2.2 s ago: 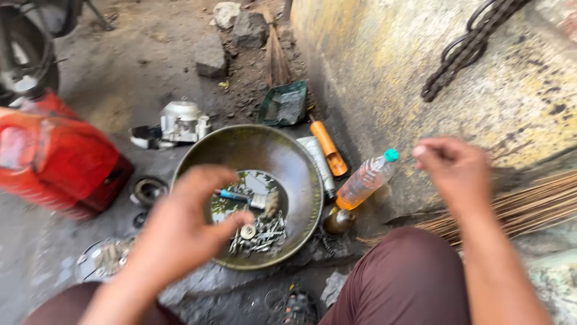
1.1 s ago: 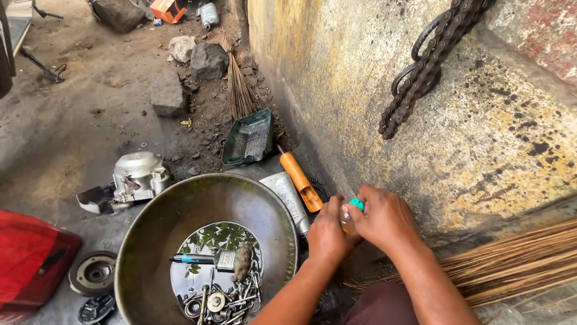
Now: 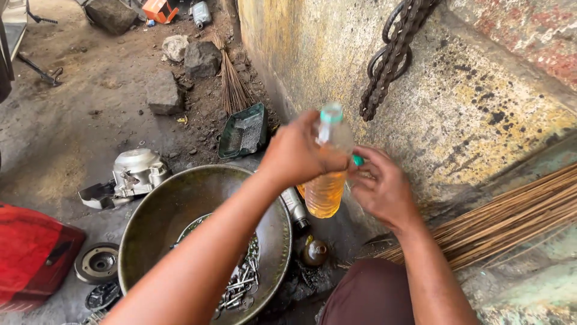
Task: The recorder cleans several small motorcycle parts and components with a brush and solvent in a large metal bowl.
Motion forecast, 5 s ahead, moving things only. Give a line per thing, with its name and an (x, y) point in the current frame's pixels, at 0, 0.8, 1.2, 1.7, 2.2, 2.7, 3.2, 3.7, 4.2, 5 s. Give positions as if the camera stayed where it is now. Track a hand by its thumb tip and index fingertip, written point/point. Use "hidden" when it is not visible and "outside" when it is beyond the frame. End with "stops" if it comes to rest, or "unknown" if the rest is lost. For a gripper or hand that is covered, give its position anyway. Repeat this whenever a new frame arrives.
clear plastic bottle of orange solvent: (328, 167) (359, 163) (298, 186) (249, 207) (253, 205) (255, 201) (260, 198) (259, 196) (261, 193) (265, 189)
teal bottle cap: (358, 161) hidden hidden hidden (266, 172) (270, 166) (273, 163) (273, 160) (276, 155) (280, 151)
small brown bottle: (314, 253) (251, 240) (198, 229) (171, 245) (175, 241) (180, 239) stops
left hand: (346, 165)/(311, 112) (316, 257)/(310, 239) (212, 247)/(197, 214) (184, 261)/(171, 227) (187, 258)/(176, 221) (192, 259)/(183, 222) stops
right hand: (352, 184)/(354, 150) (331, 175)/(348, 155) (289, 208)/(304, 165) (262, 230)/(255, 183) (268, 223)/(255, 179) (273, 216)/(257, 176) (274, 214)/(262, 175) (274, 212)/(262, 173) (280, 205)/(266, 166) (284, 199)/(270, 161)

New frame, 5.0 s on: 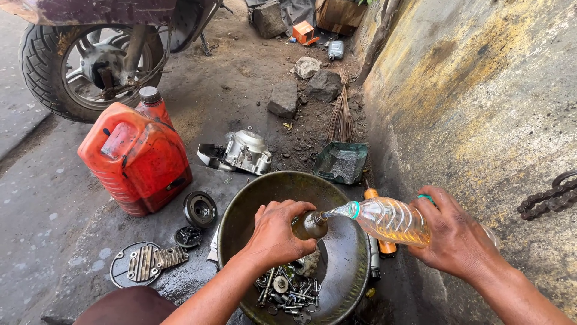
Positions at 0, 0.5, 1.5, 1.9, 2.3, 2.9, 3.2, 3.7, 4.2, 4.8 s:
teal bottle cap: (425, 199) (427, 198) (433, 194) (435, 192) stops
right hand: (406, 242)/(410, 203) (408, 245)/(413, 203) (413, 242)/(418, 199) (414, 241)/(420, 198) (414, 241)/(419, 197) stops

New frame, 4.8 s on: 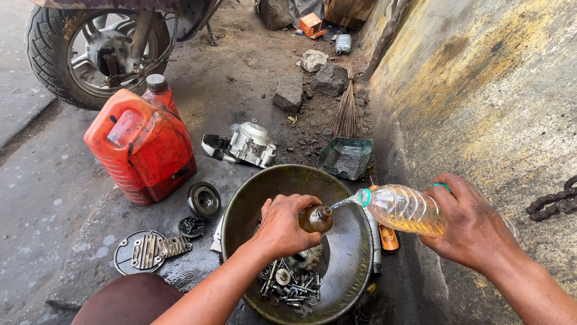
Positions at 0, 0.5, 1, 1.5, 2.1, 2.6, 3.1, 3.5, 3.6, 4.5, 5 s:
clear plastic bottle of orange solvent: (412, 211) (407, 210) (439, 216) (480, 221) (467, 221) (378, 219) (317, 240) (314, 264) (314, 267) (329, 262) (428, 250)
teal bottle cap: (442, 186) (438, 186) hidden hidden hidden hidden (367, 218) (363, 244) (363, 249) (382, 229) (476, 226)
small brown bottle: (316, 218) (317, 218) (339, 239) (401, 293) (392, 301) (387, 301) (382, 301) stops
left hand: (317, 239)/(318, 208) (318, 239)/(319, 208) (338, 256)/(340, 223) (402, 308)/(408, 279) (389, 311)/(396, 285) (426, 261)/(403, 202) (340, 270)/(326, 221) (318, 295)/(317, 239) (316, 305)/(319, 244) (345, 297)/(336, 227) (298, 226)/(275, 192)
right hand: (419, 233)/(426, 190) (417, 237)/(423, 194) (419, 224)/(452, 205) (460, 228)/(497, 213) (452, 232)/(490, 214) (374, 249)/(402, 215) (380, 233)/(364, 198) (370, 254)/(364, 233) (364, 258)/(369, 238) (360, 233)/(382, 223) (462, 237)/(464, 224)

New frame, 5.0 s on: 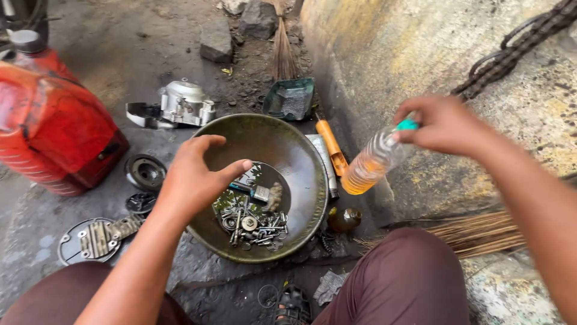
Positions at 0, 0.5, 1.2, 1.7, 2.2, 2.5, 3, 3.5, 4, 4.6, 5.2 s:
clear plastic bottle of orange solvent: (373, 161) (372, 180) (377, 176) stops
teal bottle cap: (408, 126) (403, 153) (404, 150) stops
blue-handled brush: (254, 191) (254, 191) (254, 191) (254, 191) (244, 170) (273, 186) (299, 176) (318, 152) (319, 150) stops
left hand: (247, 165)/(217, 139) (238, 164)/(210, 141) (110, 111)/(92, 106) (100, 133)/(94, 135) (179, 147)/(173, 150) (242, 206)/(227, 193) (241, 221)/(237, 215) (239, 219)/(244, 193) (242, 218)/(253, 207) (237, 219)/(239, 212) (240, 223)/(241, 223)
right hand: (397, 139)/(399, 128) (400, 163)/(397, 151) (300, 183)/(301, 168) (271, 185)/(273, 176) (249, 181)/(257, 171) (281, 182)/(278, 165) (290, 180)/(291, 177) (303, 157)/(305, 157) (306, 153)/(307, 154) stops

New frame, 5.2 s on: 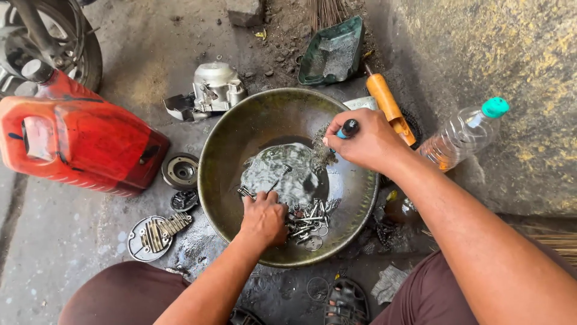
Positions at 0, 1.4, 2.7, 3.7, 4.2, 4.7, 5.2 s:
blue-handled brush: (342, 134) (296, 180) (310, 166) (312, 173) (291, 173) (306, 173) (286, 177)
handful of small metal bolts and parts: (288, 219) (287, 191) (270, 190) (267, 189) (274, 194) (264, 191) (273, 196)
left hand: (277, 217)/(280, 215) (277, 169)/(287, 169) (261, 184)/(271, 179) (263, 169)/(276, 167) (260, 179)/(276, 177) (255, 178)/(270, 176) (264, 180)/(276, 176)
right hand: (326, 140)/(331, 136) (278, 181)/(276, 169) (301, 165)/(301, 153) (301, 175)/(300, 162) (276, 172)/(274, 164) (299, 180)/(297, 174) (271, 180)/(268, 171)

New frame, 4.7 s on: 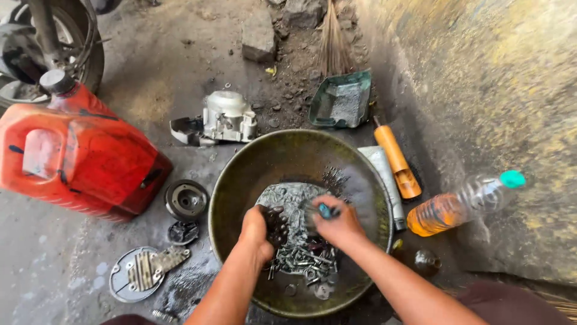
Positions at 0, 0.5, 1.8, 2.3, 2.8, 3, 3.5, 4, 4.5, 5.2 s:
blue-handled brush: (323, 211) (310, 215) (322, 210) (309, 212) (308, 209) (299, 217) (333, 209) (319, 204) (316, 214) (329, 212)
handful of small metal bolts and parts: (274, 225) (284, 231) (277, 224) (282, 223) (284, 231) (278, 231) (283, 226) (289, 228) (288, 232) (281, 227)
left hand: (267, 210)/(283, 209) (277, 213)/(290, 210) (272, 212)/(284, 212) (272, 207)/(286, 208) (278, 209)/(294, 207) (270, 209)/(286, 208) (279, 206)/(288, 210) (277, 210)/(291, 207) (270, 205)/(288, 209) (276, 205)/(284, 210)
right hand: (316, 217)/(313, 211) (294, 216)/(291, 207) (308, 216)/(307, 207) (291, 215)/(289, 203) (296, 214)/(292, 204) (286, 218)/(284, 208) (328, 216)/(325, 206) (308, 207)/(305, 200) (298, 219)/(296, 208) (324, 214)/(324, 200)

